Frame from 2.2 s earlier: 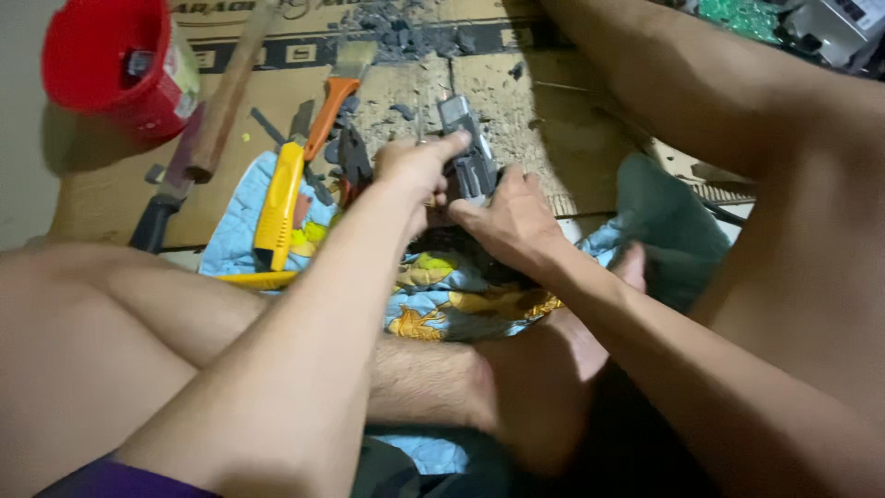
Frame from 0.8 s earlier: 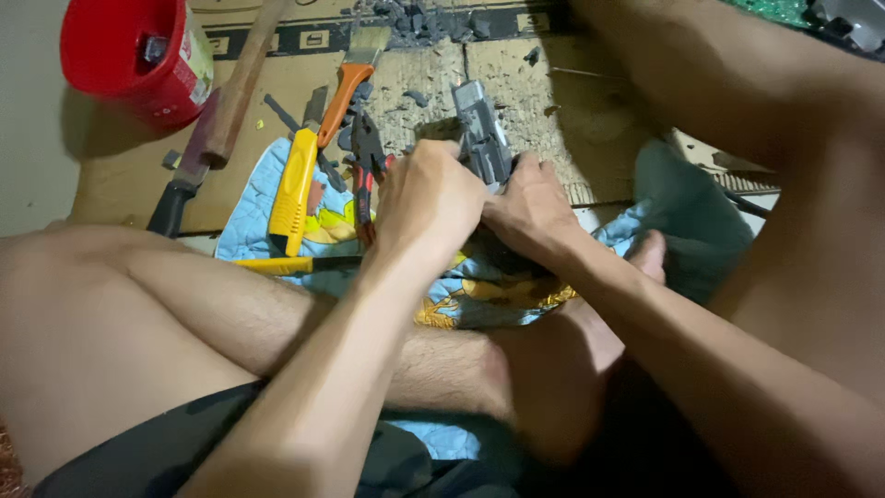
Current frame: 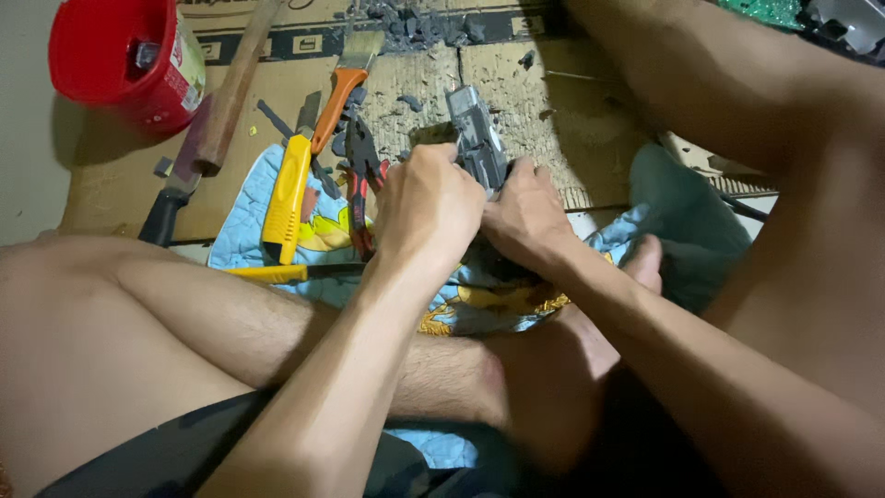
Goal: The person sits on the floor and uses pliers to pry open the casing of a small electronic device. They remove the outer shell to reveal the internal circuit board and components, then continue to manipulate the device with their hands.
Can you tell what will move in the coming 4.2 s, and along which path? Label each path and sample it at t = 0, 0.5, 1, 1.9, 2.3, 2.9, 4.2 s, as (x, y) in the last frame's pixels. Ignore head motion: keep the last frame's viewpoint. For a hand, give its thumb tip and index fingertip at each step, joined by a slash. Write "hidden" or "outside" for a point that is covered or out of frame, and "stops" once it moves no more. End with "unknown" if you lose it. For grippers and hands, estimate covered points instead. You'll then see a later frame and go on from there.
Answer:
dark gray electronic device with circuit board: (481, 159) (490, 157) (486, 159) (486, 159) (484, 160) (483, 160) (460, 144)
flat screwdriver with yellow handle: (456, 147) (458, 140) (457, 174) (457, 136) (451, 149) (426, 164) (416, 123)
left hand: (451, 171)/(461, 157) (470, 162)/(471, 161) (454, 150)/(475, 169) (461, 158)/(476, 153) (465, 161)/(464, 181) (422, 122)/(441, 138) (419, 139)/(429, 158)
right hand: (468, 195)/(510, 186) (489, 192)/(510, 183) (465, 198)/(514, 181) (457, 193)/(514, 182) (456, 197)/(509, 181) (459, 192)/(511, 180) (430, 182)/(467, 186)

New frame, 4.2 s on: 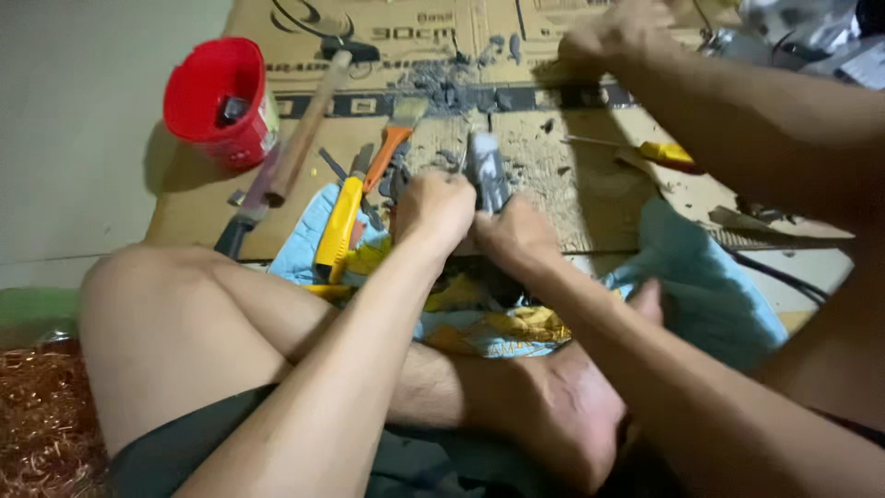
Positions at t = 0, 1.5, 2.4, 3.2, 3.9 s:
dark gray electronic device with circuit board: (491, 191) (494, 217) (504, 206) stops
flat screwdriver with yellow handle: (458, 172) (470, 184) (494, 167) stops
left hand: (461, 183)/(465, 200) (466, 211)/(471, 209) (504, 192)/(502, 201) (500, 185)/(499, 189) (485, 186)/(494, 184)
right hand: (464, 221)/(494, 227) (481, 211)/(502, 213) (491, 205)/(504, 206) (489, 205)/(510, 193) (500, 195)/(504, 190)

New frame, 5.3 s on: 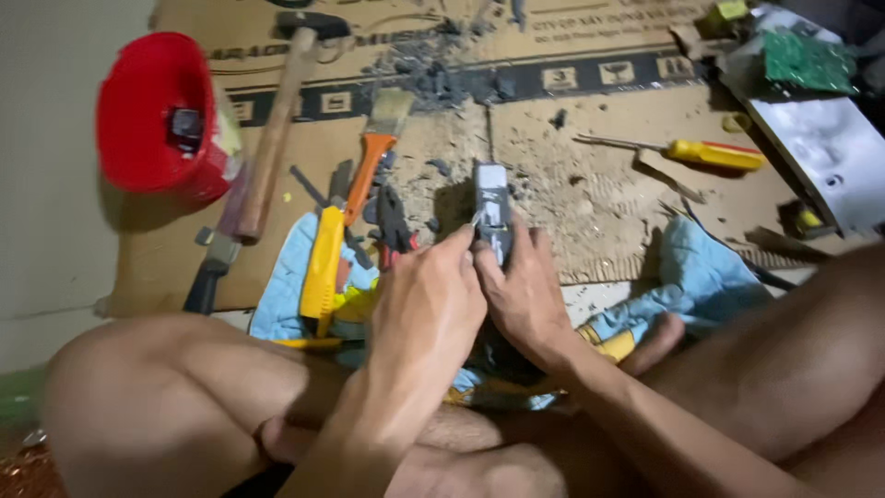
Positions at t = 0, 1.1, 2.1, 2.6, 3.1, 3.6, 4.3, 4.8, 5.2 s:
dark gray electronic device with circuit board: (495, 241) (498, 241) (497, 237) (496, 240) (497, 241) (501, 239) (500, 242) (495, 261) (495, 261)
flat screwdriver with yellow handle: (473, 224) hidden (470, 224) (466, 221) (474, 223) (483, 211) (486, 208) (472, 216) (436, 236)
left hand: (460, 259)/(481, 236) (485, 229)/(502, 209) (461, 263)/(484, 233) (453, 256)/(475, 230) (461, 259)/(470, 231) (479, 257)/(482, 230) (474, 218)/(477, 204) (467, 236)/(482, 214) (444, 263)/(455, 260)
right hand: (478, 244)/(506, 210) (480, 249)/(502, 218) (477, 243)/(505, 218) (474, 240)/(507, 213) (476, 242)/(507, 213) (481, 246)/(507, 214) (489, 237)/(505, 221) (477, 215)/(495, 224) (483, 202)/(502, 224)

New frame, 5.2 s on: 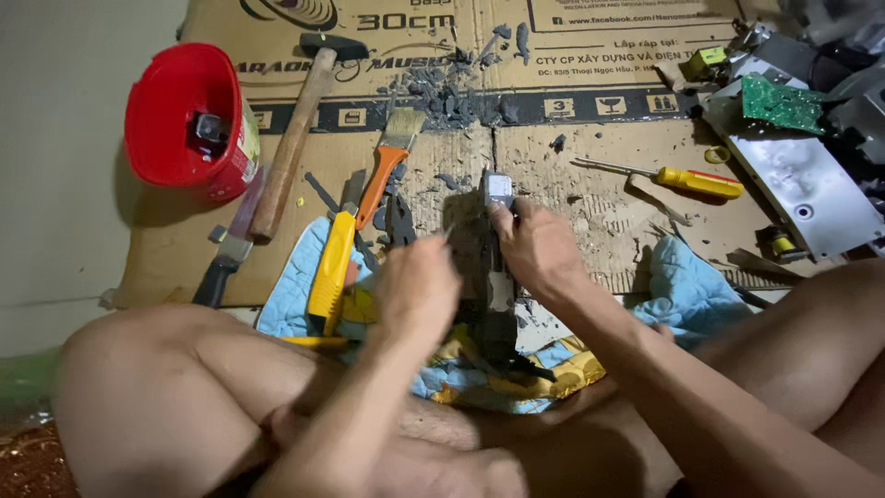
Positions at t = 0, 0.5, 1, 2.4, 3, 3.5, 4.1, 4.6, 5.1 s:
dark gray electronic device with circuit board: (498, 268) (455, 277) (457, 258) (498, 256) (496, 258) (493, 286) (499, 268) (502, 259) (505, 269)
flat screwdriver with yellow handle: (445, 241) (405, 254) (422, 256) (466, 245) (464, 237) (456, 236) (476, 262) (483, 246) (486, 244)
left hand: (453, 266)/(461, 265) (400, 260)/(404, 260) (410, 283)/(427, 265) (473, 275)/(469, 253) (472, 276)/(473, 245) (448, 248)/(458, 245) (463, 289)/(471, 273) (485, 282)/(487, 267) (483, 263)/(490, 249)
right hand: (489, 212)/(505, 235) (444, 251)/(461, 225) (435, 290)/(494, 243) (498, 259)/(531, 234) (495, 261)/(527, 239) (474, 230)/(462, 213) (475, 295)/(528, 244) (494, 300)/(522, 262) (489, 299)/(523, 251)

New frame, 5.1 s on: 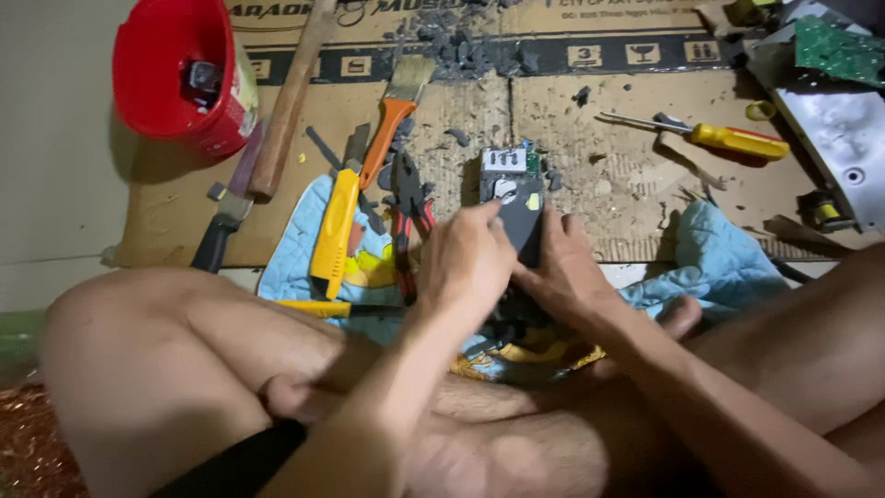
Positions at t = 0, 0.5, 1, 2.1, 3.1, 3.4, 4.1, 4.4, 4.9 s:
dark gray electronic device with circuit board: (519, 232) (508, 234) (500, 257) (501, 261) (508, 255) (507, 242) (505, 226) stops
flat screwdriver with yellow handle: (499, 203) (484, 217) (466, 241) (471, 250) (475, 240) (476, 237) (471, 219) (471, 210) (472, 208)
left hand: (496, 223)/(503, 210) (473, 242)/(477, 218) (464, 253)/(464, 238) (467, 263)/(469, 264) (466, 270)/(465, 265) (477, 262)/(475, 270) (464, 237)/(467, 221) (477, 246)/(483, 225) (464, 240)/(470, 214)
right hand: (501, 264)/(539, 214) (506, 235)/(548, 195) (479, 198)/(512, 177) (479, 191)/(484, 178) (458, 194)/(471, 202) (542, 137)/(543, 147) (477, 231)/(543, 194) (481, 243)/(543, 195) (482, 241)/(542, 197)

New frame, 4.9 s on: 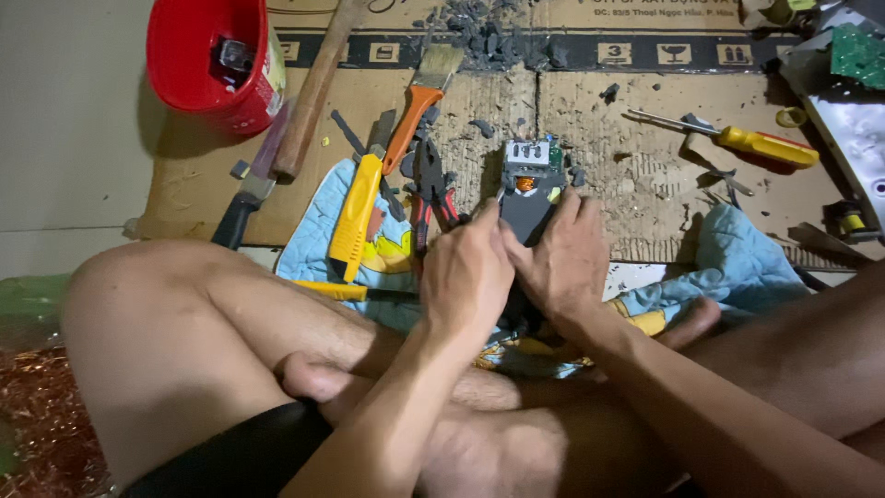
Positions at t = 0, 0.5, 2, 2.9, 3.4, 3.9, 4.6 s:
flat screwdriver with yellow handle: (498, 198) (502, 196) (499, 181) (496, 169) (475, 178) (484, 152) (493, 152)
left hand: (489, 229)/(495, 204) (502, 235)/(501, 207) (506, 218)/(501, 193) (460, 209)/(492, 177) (514, 187)/(494, 209) (508, 174)/(500, 177) (532, 174)/(503, 172)

